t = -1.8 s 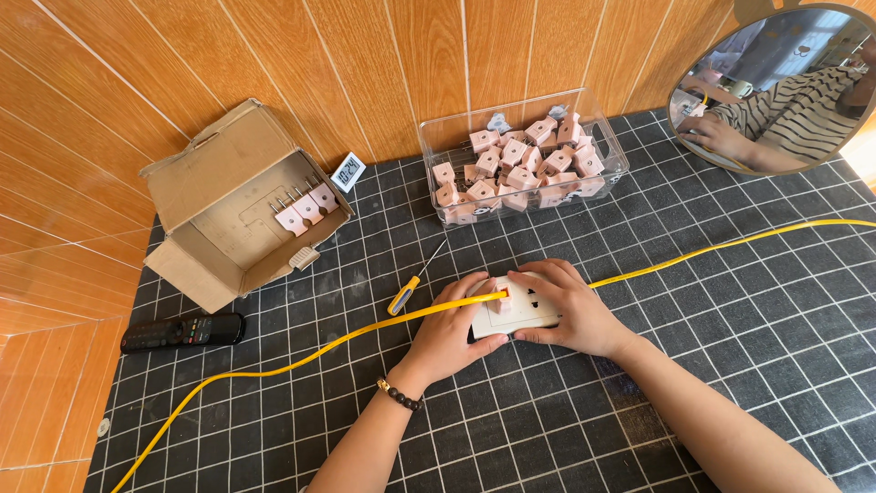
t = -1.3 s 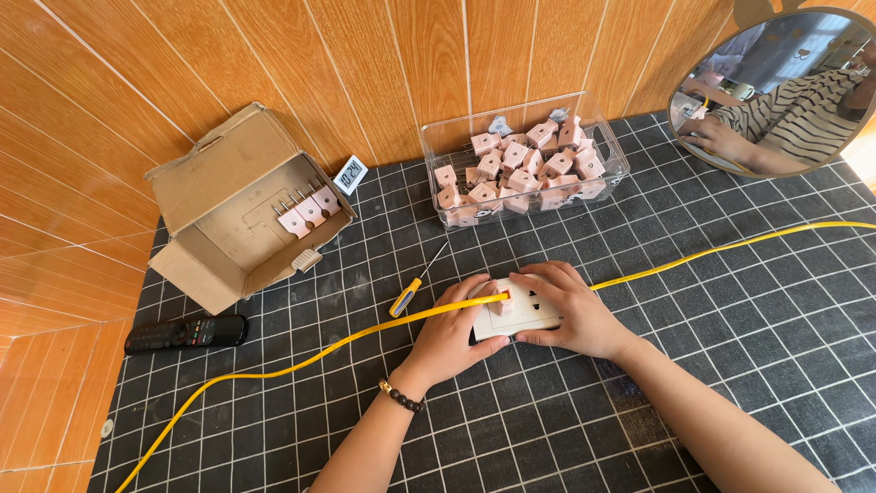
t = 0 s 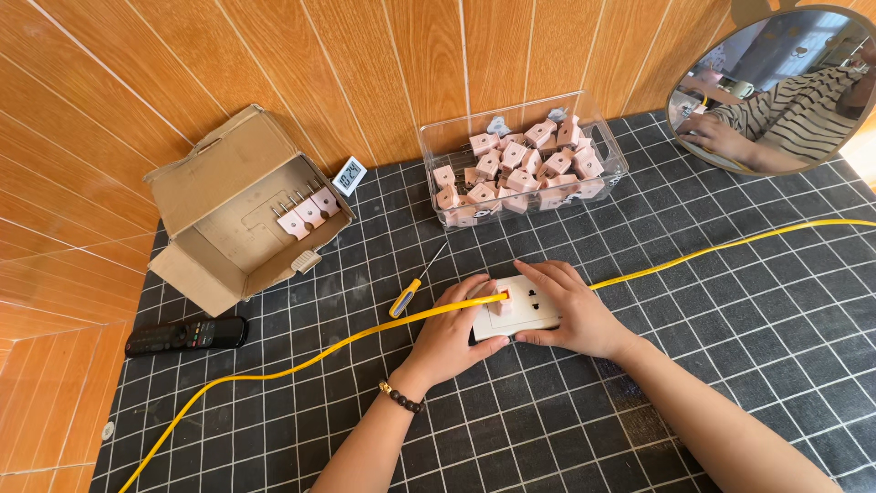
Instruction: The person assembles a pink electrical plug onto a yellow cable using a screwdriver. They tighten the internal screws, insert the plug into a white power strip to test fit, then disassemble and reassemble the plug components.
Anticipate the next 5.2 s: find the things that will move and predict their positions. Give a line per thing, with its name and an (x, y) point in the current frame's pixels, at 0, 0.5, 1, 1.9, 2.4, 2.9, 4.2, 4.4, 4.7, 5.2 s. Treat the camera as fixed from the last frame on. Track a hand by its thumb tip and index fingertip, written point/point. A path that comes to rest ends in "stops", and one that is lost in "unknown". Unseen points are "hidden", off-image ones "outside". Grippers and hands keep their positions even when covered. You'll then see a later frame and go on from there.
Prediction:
white power strip: (519, 305) (513, 312) (517, 339) (512, 303) stops
pink plug with yellow cable: (501, 299) (488, 304) (516, 314) (531, 290) stops
left hand: (505, 341)/(497, 284) (500, 316)/(496, 295) (528, 326)/(518, 303) (504, 334)/(485, 270) (502, 336)/(488, 277) (503, 335)/(488, 277) (503, 337)/(486, 276) (501, 334)/(481, 270) (501, 335)/(486, 275) (502, 336)/(486, 276)
right hand: (517, 341)/(517, 265) (508, 354)/(513, 267) (500, 368)/(502, 273) (519, 340)/(536, 243) (516, 337)/(520, 260) (517, 336)/(516, 267) (516, 337)/(518, 269) (516, 339)/(524, 254) (517, 337)/(519, 267) (516, 337)/(519, 268)

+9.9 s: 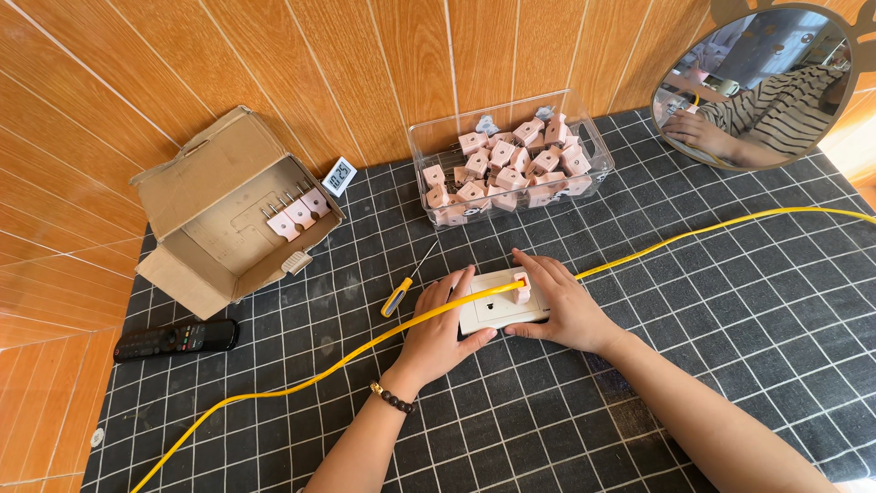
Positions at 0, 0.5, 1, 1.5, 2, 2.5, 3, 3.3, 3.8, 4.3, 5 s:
white power strip: (504, 300) (504, 300) (503, 300) (503, 300) (504, 300) (496, 305) (630, 246) (667, 235) stops
pink plug with yellow cable: (521, 286) (521, 286) (521, 286) (521, 286) (521, 286) (510, 341) (486, 299) (490, 294) (521, 296) (553, 271) (541, 269)
yellow-handled screwdriver: (405, 283) (405, 283) (405, 283) (405, 283) (405, 283) (405, 283) (405, 283) (405, 283) (405, 283) (405, 283) (432, 277)
left hand: (494, 330)/(476, 268) (493, 331)/(473, 268) (493, 330)/(471, 266) (493, 330)/(471, 266) (492, 333)/(477, 274) (511, 347)/(513, 330) (481, 320)/(484, 287) (478, 314)/(487, 287) (482, 316)/(508, 300) (504, 351)/(516, 351) (418, 282)/(427, 271)
right hand: (507, 335)/(515, 251) (508, 334)/(515, 251) (508, 335)/(515, 250) (507, 335)/(516, 250) (508, 334)/(516, 253) (495, 355)/(502, 283) (615, 268)/(686, 203) (637, 258)/(715, 213) (542, 274)/(526, 293) (563, 259)/(546, 262) (551, 263)/(533, 252)

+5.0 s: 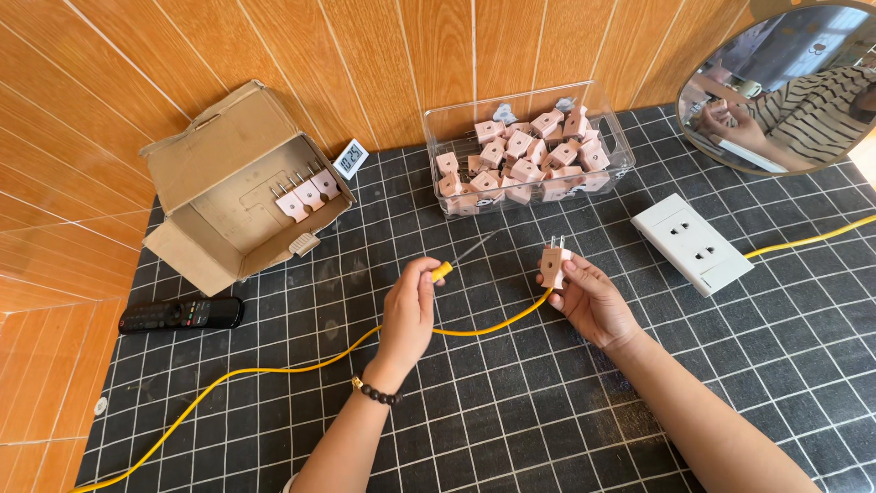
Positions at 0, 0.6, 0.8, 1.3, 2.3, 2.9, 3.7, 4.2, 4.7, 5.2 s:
yellow-handled screwdriver: (442, 270) (476, 293) (480, 298) (481, 299) (476, 291) (473, 290) (472, 293) (477, 298) stops
left hand: (428, 274)/(438, 263) (471, 303)/(477, 289) (476, 307)/(484, 294) (478, 306)/(485, 291) (462, 294)/(475, 285) (461, 289)/(468, 281) (466, 301)/(475, 284) (477, 305)/(477, 291) (473, 310)/(487, 300) (476, 302)/(481, 291)
right hand: (564, 262)/(546, 249) (567, 265)/(543, 243) (566, 268)/(541, 245) (553, 279)/(549, 250) (545, 281)/(544, 256) (541, 280)/(541, 255) (543, 274)/(541, 252) (564, 265)/(540, 243) (558, 269)/(536, 247) (547, 274)/(543, 253)

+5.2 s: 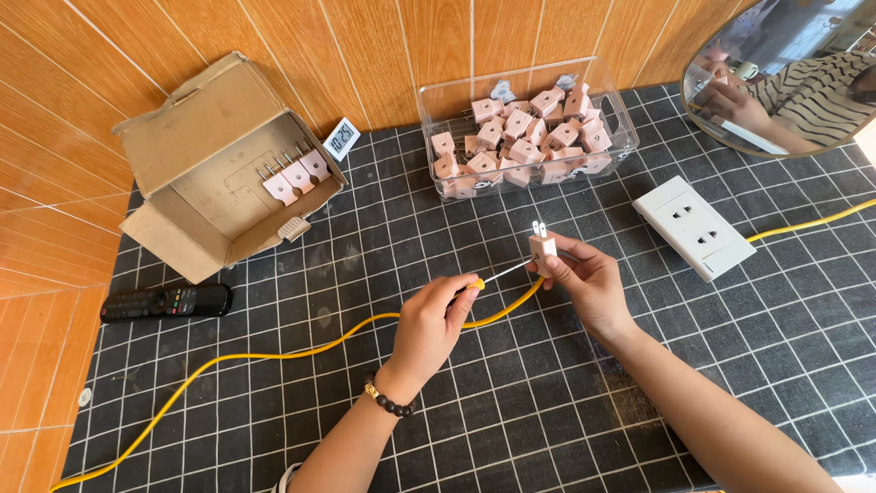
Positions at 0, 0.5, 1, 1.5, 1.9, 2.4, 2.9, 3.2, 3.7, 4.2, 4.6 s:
left hand: (474, 288)/(478, 276) (463, 282)/(474, 280) (472, 287)/(472, 258) (467, 282)/(474, 263) (466, 277)/(470, 262) (452, 273)/(466, 273) (474, 287)/(476, 270) (455, 274)/(466, 276) (470, 284)/(471, 268) (469, 286)/(474, 261) (468, 283)/(474, 261)

